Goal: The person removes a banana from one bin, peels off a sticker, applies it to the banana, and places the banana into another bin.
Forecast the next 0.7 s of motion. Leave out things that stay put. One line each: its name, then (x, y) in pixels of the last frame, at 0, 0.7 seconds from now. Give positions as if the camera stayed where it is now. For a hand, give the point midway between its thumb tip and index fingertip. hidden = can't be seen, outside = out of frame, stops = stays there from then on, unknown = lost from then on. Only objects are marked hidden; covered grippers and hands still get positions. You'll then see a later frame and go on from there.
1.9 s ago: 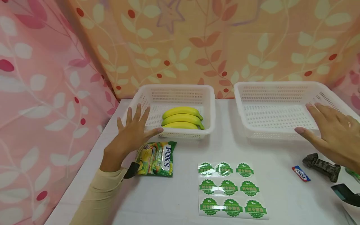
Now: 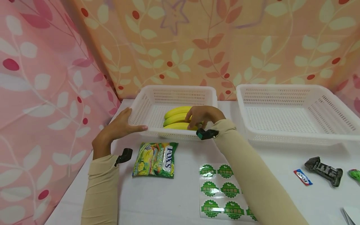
yellow banana: (182, 126) (193, 101)
right hand: (186, 127) (203, 106)

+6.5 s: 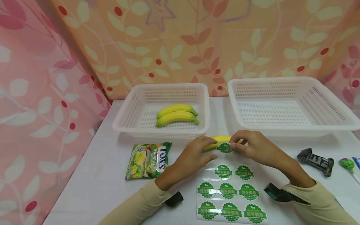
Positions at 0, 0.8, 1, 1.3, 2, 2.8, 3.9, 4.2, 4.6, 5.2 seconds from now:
yellow banana: (222, 141) (225, 147) (225, 148) (225, 148) (224, 148) (278, 140) (286, 110) (279, 98) (273, 108) (270, 121)
round green sticker: (226, 148) (224, 146) (223, 146) (223, 147) (222, 148) (278, 138) (287, 109) (278, 96) (270, 106) (268, 119)
left hand: (218, 151) (224, 146) (224, 146) (224, 146) (222, 150) (233, 145) (243, 117) stops
right hand: (230, 148) (229, 144) (229, 145) (227, 143) (223, 150) (285, 141) (294, 114) (284, 101) (278, 109) (277, 122)

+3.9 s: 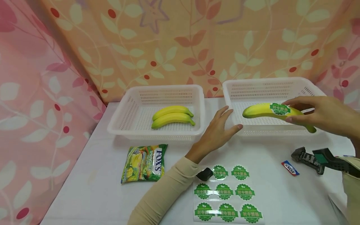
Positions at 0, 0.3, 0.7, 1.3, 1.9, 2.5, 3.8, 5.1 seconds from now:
yellow banana: (278, 111) (271, 99) (267, 108) (263, 121) (253, 123) stops
round green sticker: (280, 109) (271, 96) (264, 106) (262, 119) stops
left hand: (238, 118) (238, 117) (238, 118) (238, 118) (238, 118) (238, 119) (124, 117) (123, 120)
right hand: (287, 114) (278, 101) (272, 109) (271, 122) (263, 117) (249, 129) (249, 129) (174, 109)

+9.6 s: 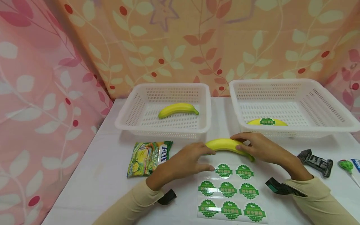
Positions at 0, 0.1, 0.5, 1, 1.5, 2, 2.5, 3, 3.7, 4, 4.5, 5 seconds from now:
round green sticker: (224, 171) (224, 171) (224, 171) (221, 167) (222, 166) (220, 165) (223, 152) (224, 153) (229, 146) (228, 146) stops
left hand: (215, 163) (219, 169) (222, 171) (219, 169) (220, 163) (219, 167) (221, 149) (220, 151) (229, 148) (228, 146) (227, 146) (225, 149)
right hand: (233, 145) (233, 145) (233, 144) (229, 150) (220, 171) (226, 170) (228, 160) (228, 151) (232, 144) (232, 144) (228, 144) (227, 149)

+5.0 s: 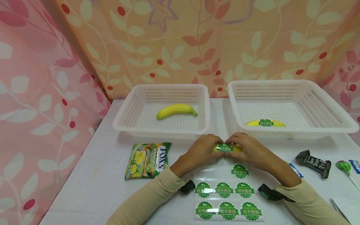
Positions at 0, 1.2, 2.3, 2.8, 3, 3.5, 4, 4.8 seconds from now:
yellow banana: (227, 148) (284, 143) (282, 102) (270, 104) (269, 109) (266, 114) (263, 116) (263, 116)
round green sticker: (224, 148) (284, 140) (283, 100) (270, 101) (267, 107) (262, 113) stops
left hand: (224, 150) (236, 141) (243, 120) (243, 121) (243, 121) (244, 121) (244, 121) (247, 126)
right hand: (225, 150) (288, 142) (289, 105) (276, 104) (274, 109) (272, 113) (269, 112) (252, 129)

